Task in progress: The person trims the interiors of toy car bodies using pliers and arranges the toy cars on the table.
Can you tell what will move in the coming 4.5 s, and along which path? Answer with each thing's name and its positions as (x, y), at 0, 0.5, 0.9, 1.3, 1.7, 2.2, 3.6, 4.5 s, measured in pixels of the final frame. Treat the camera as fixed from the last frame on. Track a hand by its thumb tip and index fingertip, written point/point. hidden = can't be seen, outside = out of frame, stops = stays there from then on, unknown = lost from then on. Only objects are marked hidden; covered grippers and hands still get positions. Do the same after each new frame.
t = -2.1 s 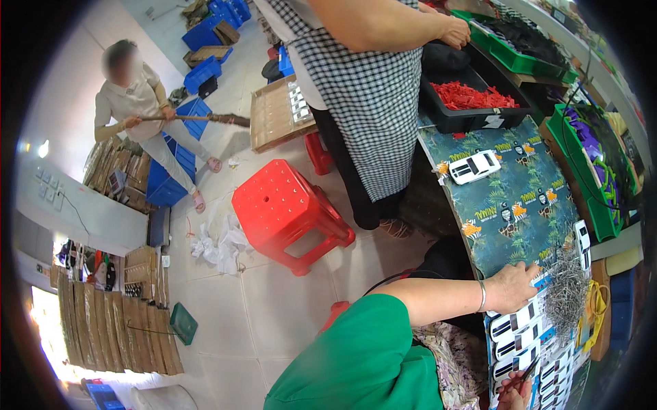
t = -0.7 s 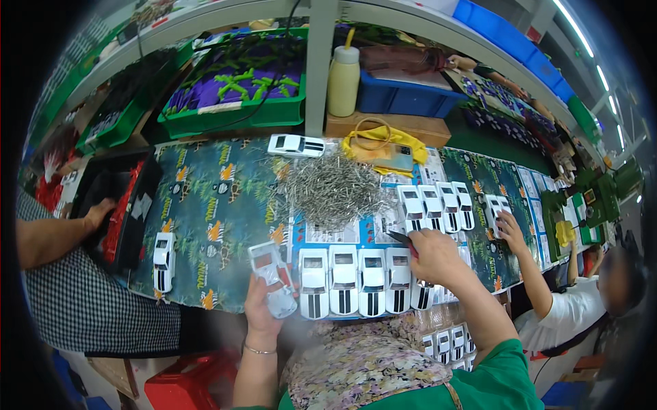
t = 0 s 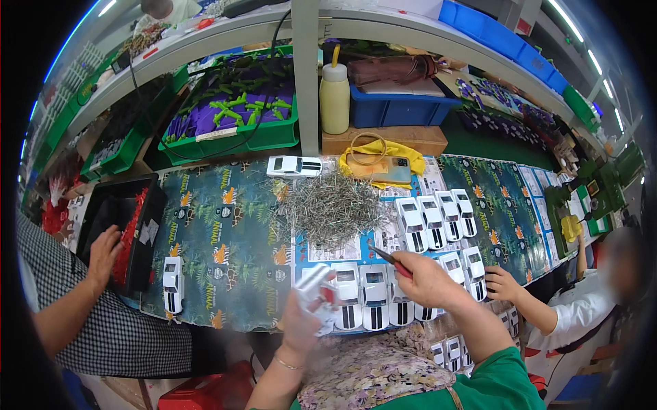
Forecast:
red-handled pliers: (392, 261) (376, 296) (376, 302) (361, 315) (358, 318) (359, 317) (341, 314) (348, 314)
white toy car body: (316, 292) (320, 296) (307, 297) (298, 296) (299, 301) (299, 300) (311, 294) (285, 289)
left hand: (322, 312)/(313, 270) (292, 303)/(315, 269) (286, 304)/(299, 267) (274, 312)/(274, 270) (277, 323)/(273, 274) (277, 322)/(275, 273) (317, 317)/(296, 278) (297, 311)/(271, 272)
right hand: (399, 276)/(396, 266) (382, 312)/(372, 299) (384, 317)/(372, 306) (373, 329)/(362, 316) (369, 332)/(358, 318) (371, 331)/(358, 316) (370, 331)/(355, 311) (363, 326)/(353, 311)

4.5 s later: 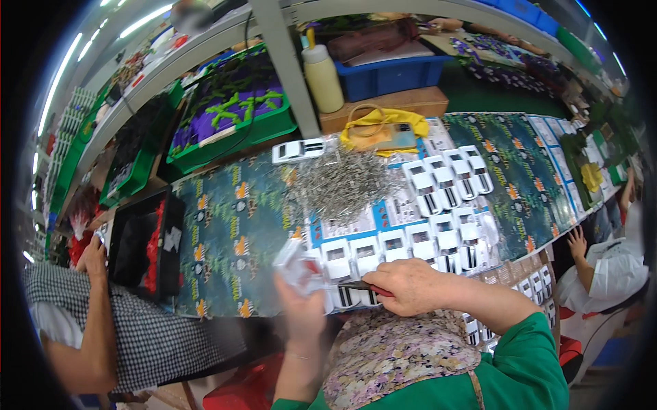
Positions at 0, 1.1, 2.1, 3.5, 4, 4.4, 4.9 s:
red-handled pliers: (368, 287) (407, 217) (385, 272) (376, 288) (372, 288) (358, 285) (360, 286)
white toy car body: (300, 269) (214, 277) stops
white toy car body: hidden (301, 276) (328, 281) hidden (306, 270) (318, 268) (319, 270)
left hand: (318, 290)/(288, 255) (295, 276)/(290, 249) (334, 299)/(327, 253) unknown
right hand: (384, 297)/(373, 283) (425, 232)/(422, 221) (395, 286)/(385, 273) (386, 300)/(372, 284) (384, 301)/(372, 286) (386, 297)/(374, 281) (391, 298)/(373, 282)

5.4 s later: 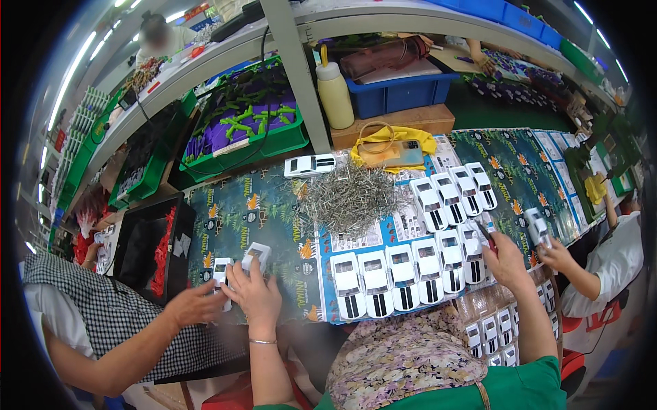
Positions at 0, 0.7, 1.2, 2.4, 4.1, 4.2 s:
red-handled pliers: (487, 237) (415, 260) (383, 231) (381, 282) (366, 306) (367, 306)
white toy car body: (347, 285) (268, 285) (256, 294) (317, 280) (307, 289) (308, 289)
white toy car body: (376, 283) (293, 294) (300, 292) stops
white toy car body: (402, 277) (318, 293) (326, 273) stops
white toy car body: (428, 271) (348, 287) (354, 282) stops
white toy car body: (451, 261) (379, 280) (380, 272) stops
white toy car body: (472, 254) (405, 272) (406, 265) stops
left hand: (268, 278)/(252, 260) (285, 296)/(277, 277) (254, 290)/(260, 271) (304, 297)/(320, 260) (329, 305)/(295, 272) (329, 305)/(296, 272)
right hand: (487, 249)/(492, 241) (425, 272)/(430, 266) (397, 241)/(397, 233) (388, 295)/(382, 288) (377, 317)/(374, 307) (377, 317)/(374, 306)

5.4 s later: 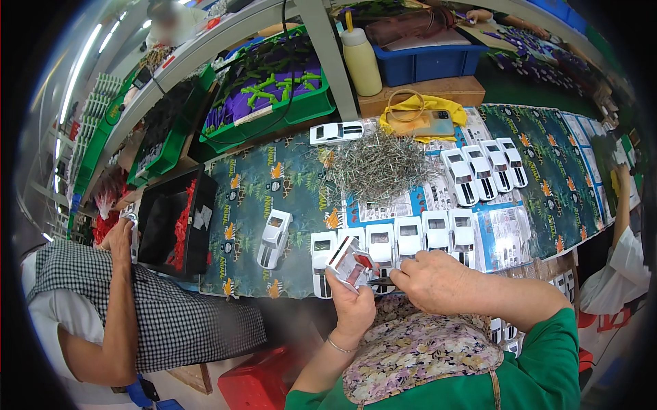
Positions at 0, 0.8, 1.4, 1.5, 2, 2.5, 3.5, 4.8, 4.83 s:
red-handled pliers: (383, 281) (404, 283) (413, 287) (413, 288) (413, 288) (418, 241) (408, 248) (398, 264) (400, 263)
white toy car body: (350, 264) (276, 242) (252, 249) stops
white toy car body: (323, 258) (323, 258) (323, 258) (323, 258) (323, 258) (323, 258) (323, 258) (347, 269) (350, 268)
small metal pin: hidden hidden hidden hidden (328, 201) (365, 180) (375, 235) hidden hidden
left hand: (362, 288)/(340, 252) (289, 257)/(270, 236) (323, 202)/(316, 186) (325, 198)/(318, 181) (330, 203)/(329, 199) (364, 185)/(358, 184) (366, 239)/(360, 234) (345, 274)/(346, 245) (352, 274)/(348, 246)
right hand: (414, 293)/(408, 280) (423, 296)/(408, 287) (421, 301)/(409, 294) (421, 302)/(409, 295) (421, 301)/(411, 297) (424, 261)/(413, 252) (418, 265)/(407, 263) (407, 277)/(402, 277) (407, 276)/(403, 276)

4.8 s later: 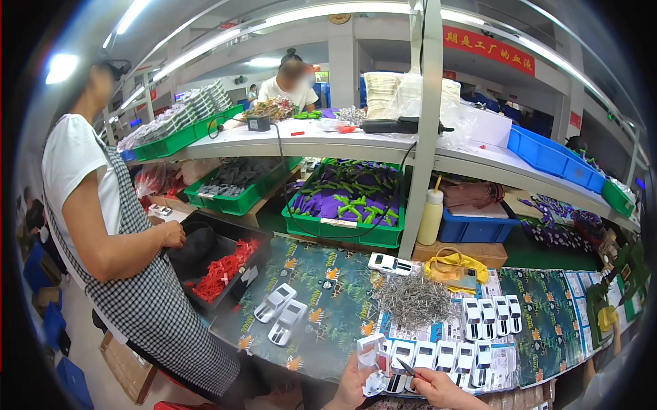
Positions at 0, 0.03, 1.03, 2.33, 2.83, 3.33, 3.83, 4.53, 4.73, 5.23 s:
red-handled pliers: (411, 370) (411, 370) (409, 379) (395, 374) (405, 375) (399, 385) (395, 377) (403, 380) (415, 368) (432, 338)
white toy car body: (373, 362) (374, 362) (372, 361) (372, 358) (355, 354) (357, 359) (364, 359) (354, 345) (322, 334) (298, 337)
left hand: (366, 367)/(370, 348) (370, 369)/(372, 349) (366, 376)/(360, 341) (376, 378)/(364, 344) (368, 371)/(348, 336) (366, 373)/(348, 339) (371, 380)/(358, 345) (359, 367)/(339, 334) (317, 352)/(314, 329) (377, 367)/(369, 346)
right hand: (416, 380)/(409, 382) (415, 381)/(409, 382) (412, 391)/(415, 384) (411, 379)/(413, 371) (410, 387)/(412, 382) (401, 396)/(403, 394) (413, 395)/(412, 380) (411, 394)/(409, 378) (426, 379)/(424, 372) (441, 346)/(443, 341)

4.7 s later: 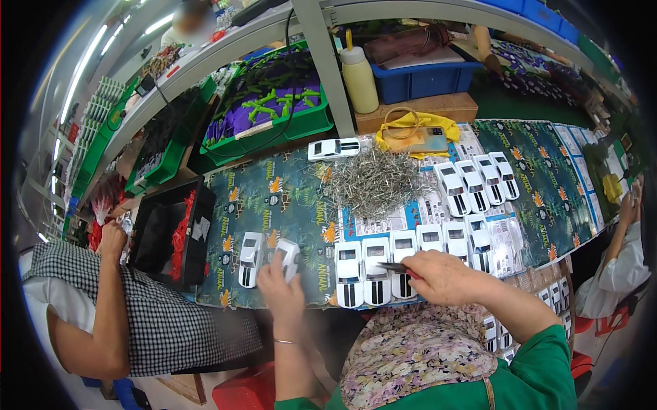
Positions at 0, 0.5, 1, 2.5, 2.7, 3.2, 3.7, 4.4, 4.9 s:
red-handled pliers: (398, 269) (412, 222) (407, 220) (405, 258) (403, 272) (393, 282) (393, 284) (381, 280) (391, 274)
white toy car body: (285, 258) (264, 265) stops
white toy car body: (349, 274) (349, 267) (333, 264) (341, 265) (328, 258) (327, 268) (329, 265) (351, 266) (327, 259)
left hand: (293, 278)/(277, 256) (357, 275)/(339, 254) (331, 269)/(330, 241) (333, 270)/(336, 241) (325, 273)/(312, 241) (317, 286)/(312, 250) (348, 277)/(315, 245) (364, 289)/(340, 255) (334, 282)/(312, 250)
right hand: (414, 282)/(411, 271) (425, 232)/(426, 223) (427, 226)/(425, 220) (410, 270)/(408, 260) (409, 284)/(406, 278) (399, 295)/(393, 283) (400, 296)/(394, 285) (410, 291)/(397, 275) (407, 285)/(402, 271)

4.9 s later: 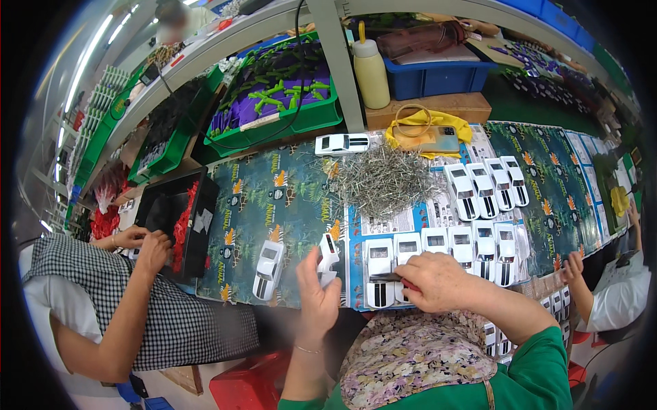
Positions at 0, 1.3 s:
red-handled pliers: (393, 278) (428, 239)
white toy car body: (327, 260) (261, 265)
left hand: (335, 283)/(313, 250) (369, 212)/(364, 209)
right hand: (408, 290)/(404, 275) (434, 254)/(431, 239)

